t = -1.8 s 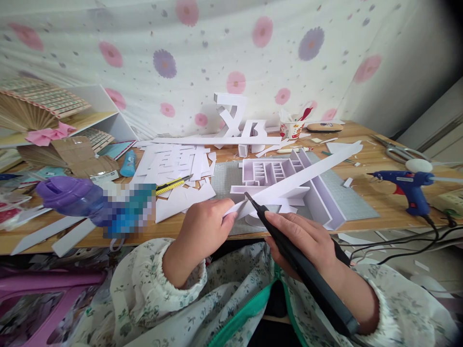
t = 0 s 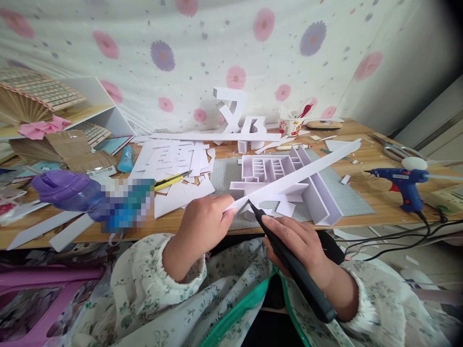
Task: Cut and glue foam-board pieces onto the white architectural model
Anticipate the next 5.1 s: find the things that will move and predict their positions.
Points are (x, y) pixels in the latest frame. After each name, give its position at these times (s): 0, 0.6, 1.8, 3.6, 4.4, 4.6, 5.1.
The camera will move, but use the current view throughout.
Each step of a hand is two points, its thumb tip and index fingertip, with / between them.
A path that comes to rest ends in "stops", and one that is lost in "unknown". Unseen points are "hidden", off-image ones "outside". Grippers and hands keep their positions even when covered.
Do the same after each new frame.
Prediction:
black utility knife: (291, 262) (289, 263) (288, 262) hidden outside outside (409, 248)
long white foam-board strip: (298, 176) (299, 176) (309, 185) (308, 184) (247, 144) stops
small white foam-board piece: (237, 204) (237, 205) (235, 205) hidden hidden hidden (281, 186)
left hand: (233, 207)/(226, 217) (232, 207)/(226, 216) (229, 207)/(222, 217) (254, 211)/(262, 197) (213, 159)/(215, 154) (211, 164)/(210, 155) (275, 186)/(279, 182)

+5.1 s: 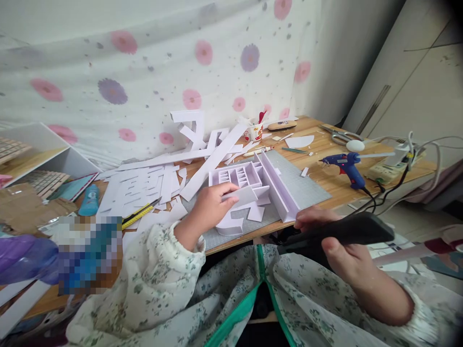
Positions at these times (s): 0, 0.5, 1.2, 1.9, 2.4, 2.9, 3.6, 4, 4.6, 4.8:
black utility knife: (336, 233) (326, 242) (324, 237) (316, 237) (313, 236) (314, 235) (268, 217) (270, 215) (262, 218) (261, 216)
left hand: (236, 198)/(240, 193) (242, 200)/(240, 202) (239, 199)/(233, 203) (240, 200)/(235, 204) (239, 200)/(235, 204) (240, 200)/(235, 205) (241, 199)/(234, 204) (241, 199)/(235, 204) (241, 202)/(235, 205) (230, 200)/(230, 203)
right hand: (323, 241)/(301, 221) (310, 250)/(292, 227) (311, 245)/(293, 224) (301, 247)/(287, 224) (300, 248)/(284, 223) (297, 243)/(284, 222) (256, 225)/(253, 221) (256, 226)/(255, 224) (254, 224)/(260, 229) (254, 223)/(260, 229)

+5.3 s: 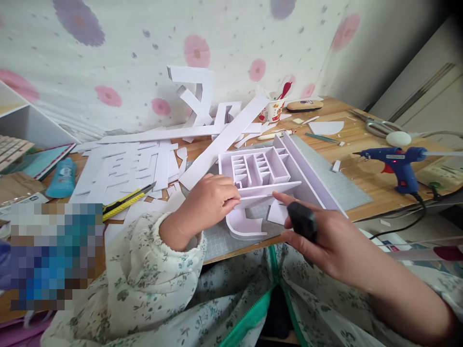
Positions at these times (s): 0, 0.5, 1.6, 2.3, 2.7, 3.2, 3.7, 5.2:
black utility knife: (302, 220) hidden (302, 205) (295, 208) (286, 206) (287, 205) (320, 200) (281, 205)

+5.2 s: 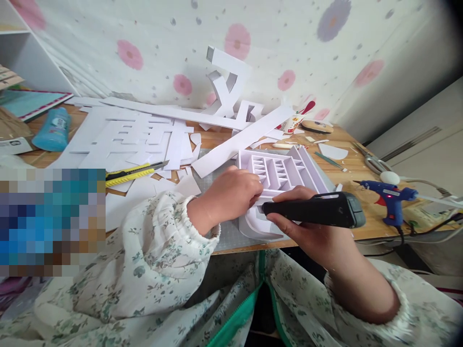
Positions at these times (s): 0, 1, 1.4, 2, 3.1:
black utility knife: (313, 210) (346, 197) (438, 218) outside (268, 326)
small white foam-board piece: (265, 200) (265, 203) (270, 201) (257, 211) (216, 227)
left hand: (252, 194)/(251, 202) (255, 194)/(252, 202) (250, 194)/(251, 200) (228, 204)/(225, 217) (193, 242)/(194, 247)
right hand: (269, 215)/(276, 207) (287, 203)/(292, 194) (410, 230)/(416, 201) outside/(454, 278) (238, 297)/(232, 280)

